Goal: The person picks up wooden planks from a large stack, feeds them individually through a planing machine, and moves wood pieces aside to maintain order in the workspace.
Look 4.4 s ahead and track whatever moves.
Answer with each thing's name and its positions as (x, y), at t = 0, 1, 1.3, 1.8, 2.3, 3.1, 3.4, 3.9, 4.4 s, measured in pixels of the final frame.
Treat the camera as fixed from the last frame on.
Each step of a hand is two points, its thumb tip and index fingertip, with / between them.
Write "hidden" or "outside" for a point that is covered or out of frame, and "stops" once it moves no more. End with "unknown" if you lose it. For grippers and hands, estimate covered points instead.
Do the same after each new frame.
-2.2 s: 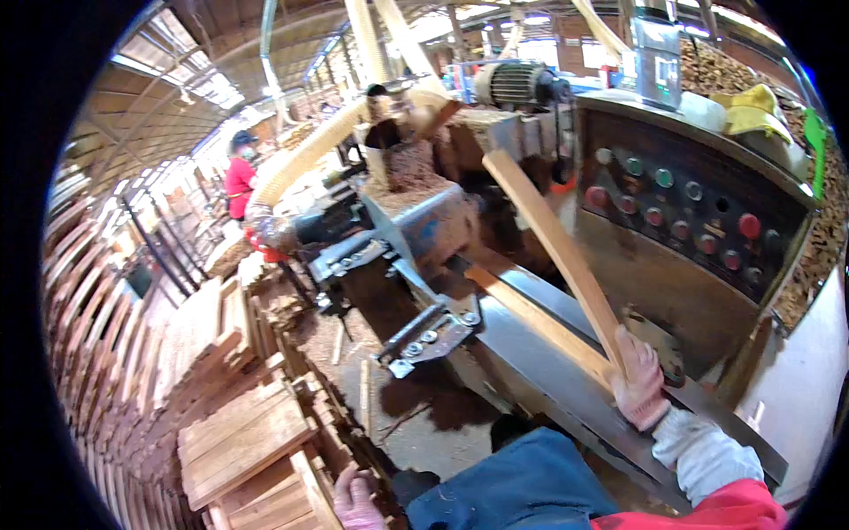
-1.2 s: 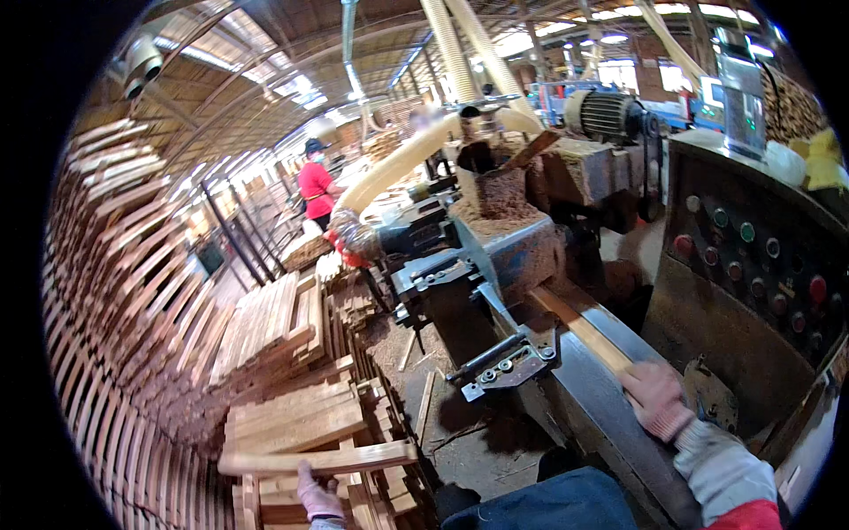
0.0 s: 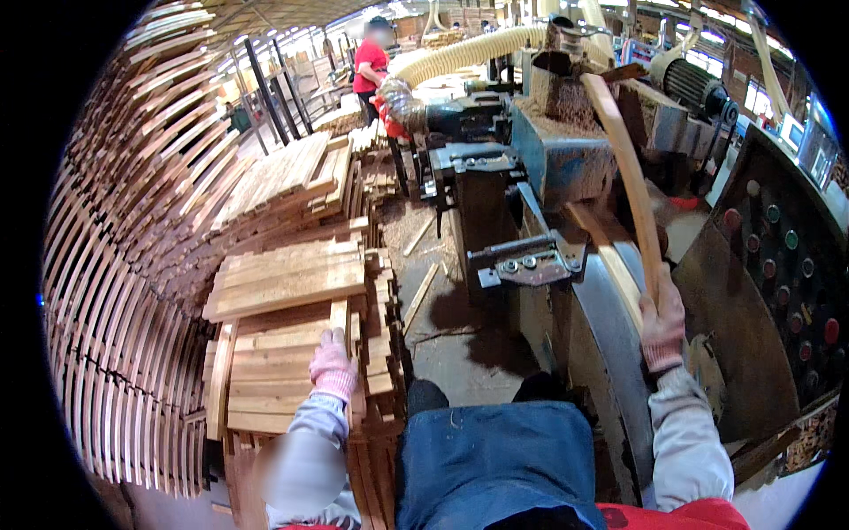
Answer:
wooden plank: (633, 183) (600, 257) (584, 250) (584, 250) hidden hidden hidden hidden hidden
wooden plank: (285, 294) (313, 297) (477, 247) (662, 314) (593, 192) (602, 246) (602, 246) (602, 246) hidden
wooden plank: (287, 277) (287, 277) (287, 277) (287, 277) (289, 291) (338, 284) (517, 261) (684, 297) (599, 226)
left hand: (353, 361)/(336, 332) (332, 302)/(341, 308) (545, 327)/(542, 319) (397, 314)/(396, 325) (300, 296)/(310, 305) (341, 296)/(347, 296) (559, 322)/(560, 317) (396, 317)/(397, 326) (294, 288)/(299, 291)
right hand: (649, 302)/(666, 268) (635, 322)/(633, 308) (554, 401)/(569, 338) (664, 449)/(690, 410) (621, 318)/(638, 281) (626, 320)/(626, 302) (583, 408)/(606, 351) (668, 439)/(704, 412) (633, 360)/(654, 321)

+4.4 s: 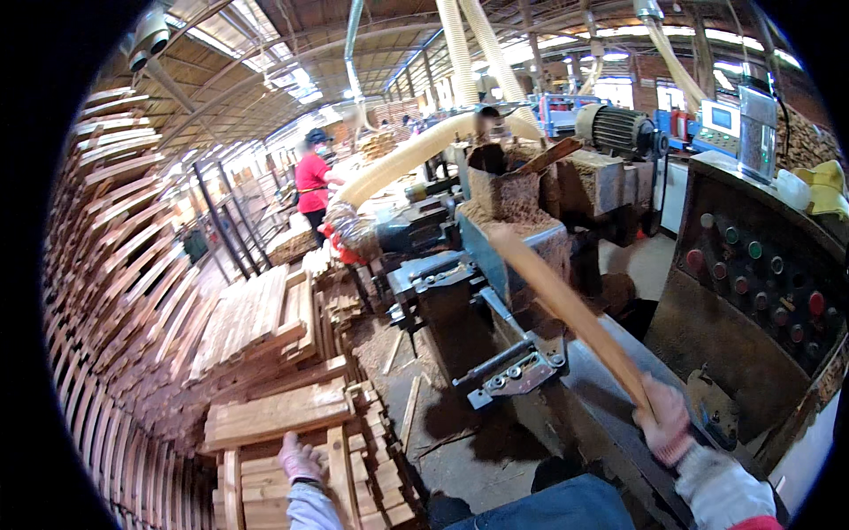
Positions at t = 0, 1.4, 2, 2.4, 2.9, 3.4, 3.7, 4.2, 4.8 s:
wooden plank: (280, 425) (680, 431) (573, 272) (661, 423) (575, 332) (554, 311) hidden hidden hidden
wooden plank: (277, 409) (277, 409) (281, 415) (282, 418) (353, 417) (671, 425) (647, 331) (609, 352) (581, 340)
wooden plank: hidden (278, 401) (278, 401) (278, 401) (278, 401) (278, 401) (278, 401) (286, 408) (303, 422)
left hand: (288, 431)/(294, 433) (397, 395)/(396, 398) (283, 418)/(288, 427) (274, 412)/(282, 413) (370, 425)/(373, 422) (519, 411)/(520, 403) (373, 418)/(375, 429) (285, 400)/(290, 409) (319, 426)/(324, 426)
right hand: (640, 420)/(650, 380) (722, 509)/(735, 475) (632, 371)/(639, 337) (716, 502)/(718, 475) (595, 394)/(591, 372) (716, 510)/(723, 478) (695, 441)/(711, 411) (691, 441)/(691, 412) (638, 394)/(629, 373)

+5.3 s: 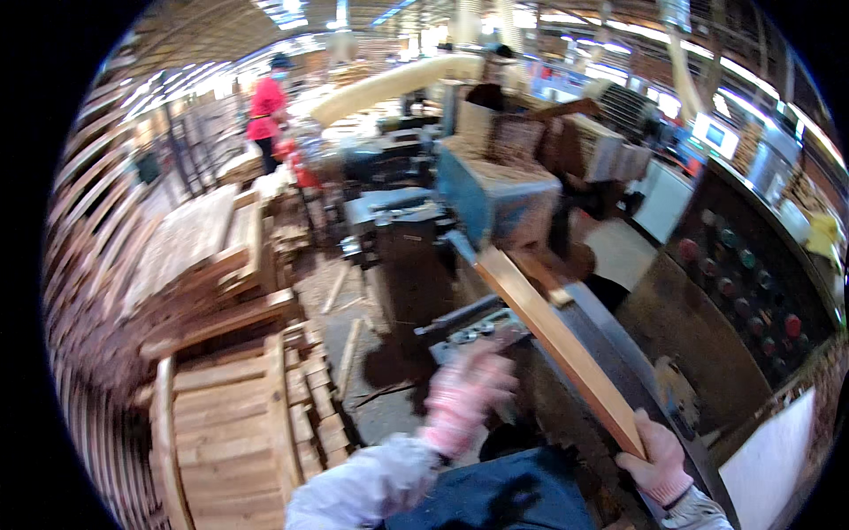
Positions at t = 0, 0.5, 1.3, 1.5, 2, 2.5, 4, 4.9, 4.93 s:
wooden plank: (565, 350) (658, 280) (612, 373) (576, 312) (555, 289) hidden hidden hidden hidden
wooden plank: (220, 326) (220, 326) (231, 337) (242, 353) (542, 344) (615, 299) hidden hidden hidden
wooden plank: (165, 443) (165, 443) (165, 443) (165, 443) (165, 443) (165, 443) (547, 351) (572, 224) (562, 241)
left hand: (499, 366)/(501, 349) (238, 313)/(234, 343) (233, 337)/(240, 337) (259, 359)/(256, 359) (513, 411)/(494, 376) (188, 469)/(163, 472) (586, 439)/(562, 393) (310, 457)/(269, 429) (306, 462)/(265, 434)
right hand: (621, 464)/(638, 417) (659, 397)/(678, 370) (666, 475)/(669, 452) (615, 401)/(614, 371) (608, 469)/(618, 429) (645, 424)/(658, 393) (616, 486)/(632, 427) (606, 347)/(623, 307) (612, 374)/(629, 334)

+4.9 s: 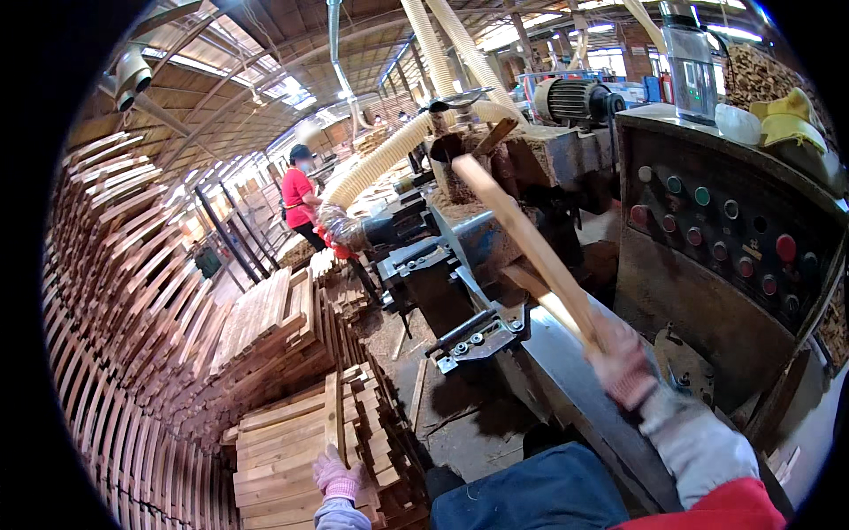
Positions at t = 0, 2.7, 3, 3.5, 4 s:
wooden plank: hidden (608, 348) (522, 249) (616, 371) (565, 296)
left hand: (362, 465)/(330, 445) (326, 510)/(328, 505) (336, 466)/(337, 460) (326, 480)/(324, 478) (385, 453)/(381, 441)
right hand: (601, 358)/(607, 316) (675, 463)/(685, 425) (592, 344)/(600, 306) (677, 453)/(678, 425) (584, 362)/(580, 341)

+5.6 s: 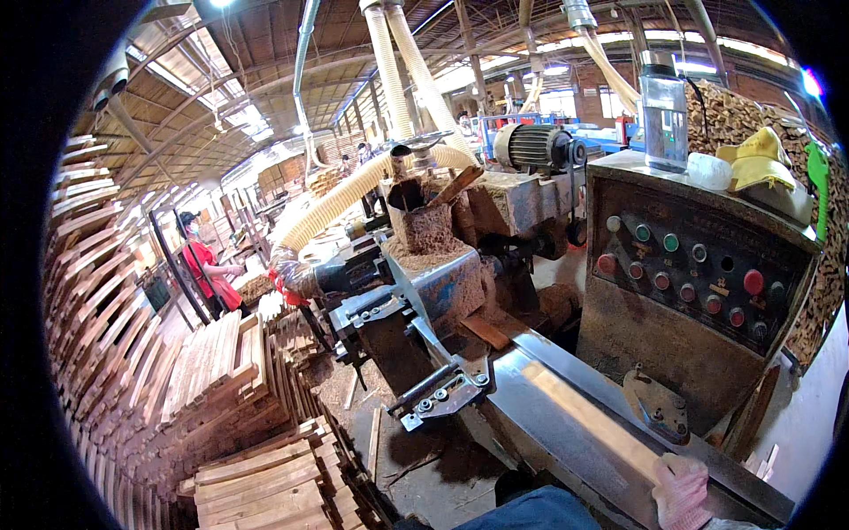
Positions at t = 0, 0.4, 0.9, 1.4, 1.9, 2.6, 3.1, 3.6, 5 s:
wooden plank: (593, 419) (512, 360) (484, 341) hidden hidden hidden hidden hidden hidden
wooden plank: hidden hidden (512, 434) (540, 310) (557, 405) (529, 356) (529, 356) hidden hidden
wooden plank: hidden hidden hidden hidden hidden (365, 486) (604, 415) (473, 292) hidden
left hand: outside outside (489, 466)/(494, 453) outside outside (373, 497)/(368, 485) (397, 492)/(402, 484) outside (453, 480)/(456, 470)
right hand: (659, 476)/(665, 446) (556, 410)/(547, 395) (591, 511)/(592, 468) (582, 418)/(594, 376) (615, 483)/(617, 449) (514, 443)/(505, 409) (649, 500)/(663, 459) (536, 378)/(544, 341) (663, 486)/(668, 452)

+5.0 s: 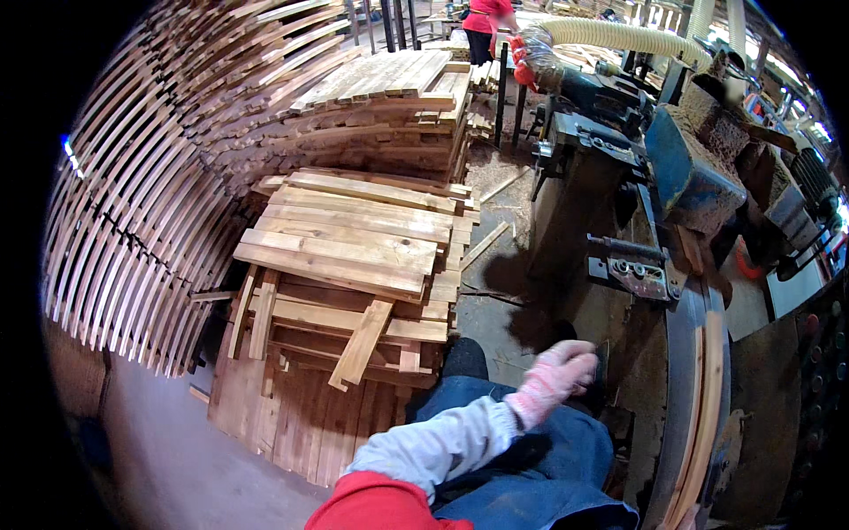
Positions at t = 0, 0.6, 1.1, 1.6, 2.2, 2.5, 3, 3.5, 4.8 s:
wooden plank: (707, 421) (714, 273) (711, 291) (707, 313) hidden hidden hidden hidden hidden
wooden plank: (328, 272) (323, 271) (336, 267) (557, 270) (759, 369) (757, 243) (696, 434) (706, 301) hidden
wooden plank: (336, 254) (336, 254) (336, 254) (336, 254) (336, 254) (336, 254) (341, 248) (407, 252) (746, 272)
left hand: (592, 357)/(591, 348) (322, 266)/(327, 271) (332, 262)/(339, 269) (604, 334)/(597, 320) (387, 299)/(387, 299) (346, 277)/(343, 281) (338, 244)/(342, 251) (453, 275)/(452, 274) (279, 330)/(254, 307)
right hand: (668, 523)/(698, 503) (701, 420)/(725, 394) unknown

